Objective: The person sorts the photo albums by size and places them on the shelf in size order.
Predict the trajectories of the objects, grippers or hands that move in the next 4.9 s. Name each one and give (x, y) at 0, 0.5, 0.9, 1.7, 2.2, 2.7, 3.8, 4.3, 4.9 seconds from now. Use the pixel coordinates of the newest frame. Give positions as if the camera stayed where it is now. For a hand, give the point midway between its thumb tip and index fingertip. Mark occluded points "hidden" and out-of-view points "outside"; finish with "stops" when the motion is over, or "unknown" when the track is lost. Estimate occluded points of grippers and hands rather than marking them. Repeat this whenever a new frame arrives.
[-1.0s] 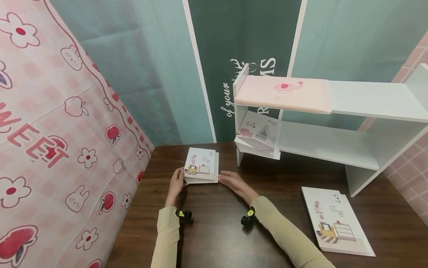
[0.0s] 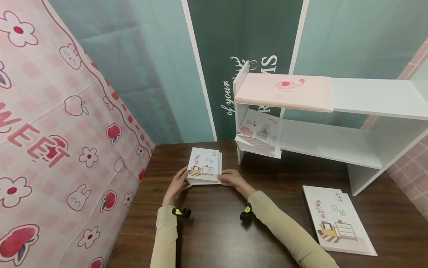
right hand: (224, 176) (225, 177) (226, 178) (227, 178) (229, 179) (230, 179) (231, 175) (231, 173) (234, 172)

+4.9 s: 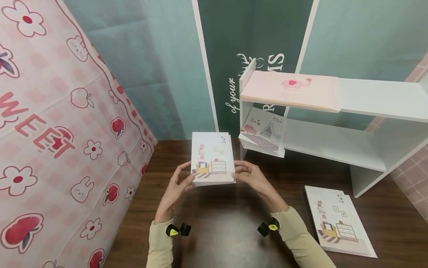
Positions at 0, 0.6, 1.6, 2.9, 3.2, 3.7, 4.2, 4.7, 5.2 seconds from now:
stack of white illustrated photo albums: (213, 158) (214, 155) (218, 153) (229, 154) (231, 153) (235, 153) (238, 154) (244, 155) (248, 155)
left hand: (195, 170) (196, 169) (199, 168) (209, 168) (212, 168) (215, 168) (219, 168) (225, 168) (229, 169)
right hand: (236, 170) (239, 169) (245, 168) (257, 169) (259, 169) (263, 169) (267, 170) (274, 172) (278, 173)

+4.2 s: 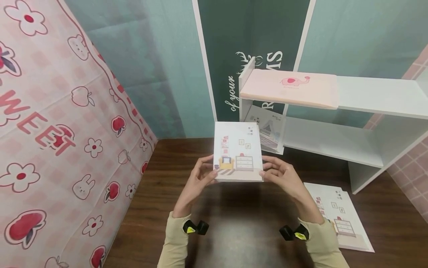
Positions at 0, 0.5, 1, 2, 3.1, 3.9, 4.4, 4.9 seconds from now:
stack of white illustrated photo albums: (237, 151) (243, 152) (247, 153) (254, 152) (261, 153) (266, 153) (271, 153) (276, 154)
left hand: (219, 165) (224, 166) (228, 166) (235, 164) (243, 164) (247, 164) (251, 165) (256, 163)
right hand: (266, 167) (273, 169) (277, 170) (284, 170) (292, 172) (297, 173) (302, 174) (307, 175)

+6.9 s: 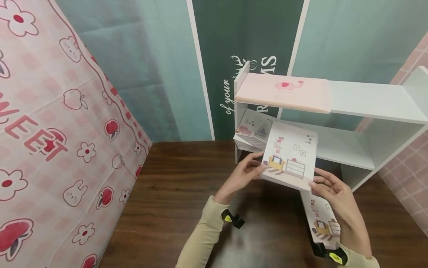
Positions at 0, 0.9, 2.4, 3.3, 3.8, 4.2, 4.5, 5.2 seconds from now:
stack of white illustrated photo albums: (290, 155) (297, 155) (297, 152) (298, 148) (296, 149) (297, 147) (297, 147) (296, 144)
left hand: (269, 161) (277, 160) (280, 156) (281, 154) (283, 158) (282, 161) (283, 160) (282, 156)
right hand: (320, 180) (327, 180) (327, 174) (324, 171) (320, 173) (320, 175) (317, 174) (315, 172)

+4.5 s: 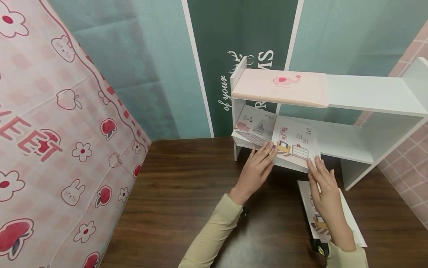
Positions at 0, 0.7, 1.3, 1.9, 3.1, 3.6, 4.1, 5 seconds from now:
stack of white illustrated photo albums: (295, 143) (294, 140) (294, 138) (295, 135) stops
left hand: (281, 157) (281, 153) (280, 150) (281, 146) (283, 153) (282, 159) (285, 164) (291, 173)
right hand: (316, 170) (314, 168) (314, 165) (313, 161) (320, 164) (329, 171) (333, 176) (342, 184)

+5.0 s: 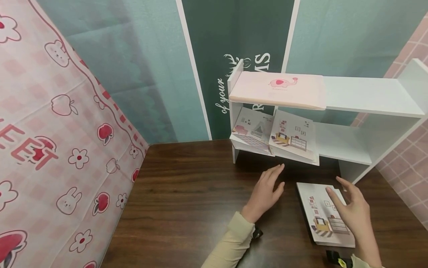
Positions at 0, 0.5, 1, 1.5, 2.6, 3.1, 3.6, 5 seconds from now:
left hand: (290, 176) (296, 183) (300, 193) (305, 200) (310, 209) (312, 210) (314, 210) (311, 207)
right hand: (341, 185) (348, 189) (353, 196) (354, 201) (358, 211) (359, 212) (357, 214) (351, 215)

